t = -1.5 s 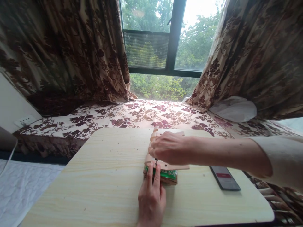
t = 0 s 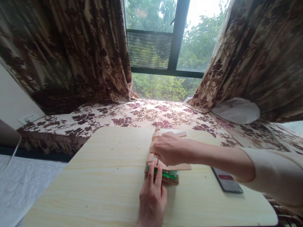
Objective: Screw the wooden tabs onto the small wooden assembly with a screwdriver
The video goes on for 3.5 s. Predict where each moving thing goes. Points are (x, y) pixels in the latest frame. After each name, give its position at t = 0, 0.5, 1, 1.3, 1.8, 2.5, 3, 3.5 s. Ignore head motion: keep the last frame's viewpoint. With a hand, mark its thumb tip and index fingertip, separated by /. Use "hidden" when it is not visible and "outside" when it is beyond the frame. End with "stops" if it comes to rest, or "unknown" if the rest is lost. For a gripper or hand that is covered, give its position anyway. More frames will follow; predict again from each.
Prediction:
small black-handled screwdriver: (158, 157) (158, 160) (159, 157) (159, 157) (160, 157) (178, 163) (179, 168) (179, 166)
left hand: (157, 183)/(161, 165) (157, 183)/(160, 166) (157, 184)/(161, 165) (158, 183)/(161, 165) (149, 173)/(144, 158) (169, 174)/(170, 172) (170, 174)/(168, 169) (170, 175)/(169, 172)
right hand: (161, 154)/(163, 156) (159, 155)/(164, 159) (164, 153)/(162, 154) (162, 154)/(164, 156) (161, 150)/(163, 150) (180, 159)/(182, 162) (181, 163)/(182, 167) (179, 162)/(181, 161)

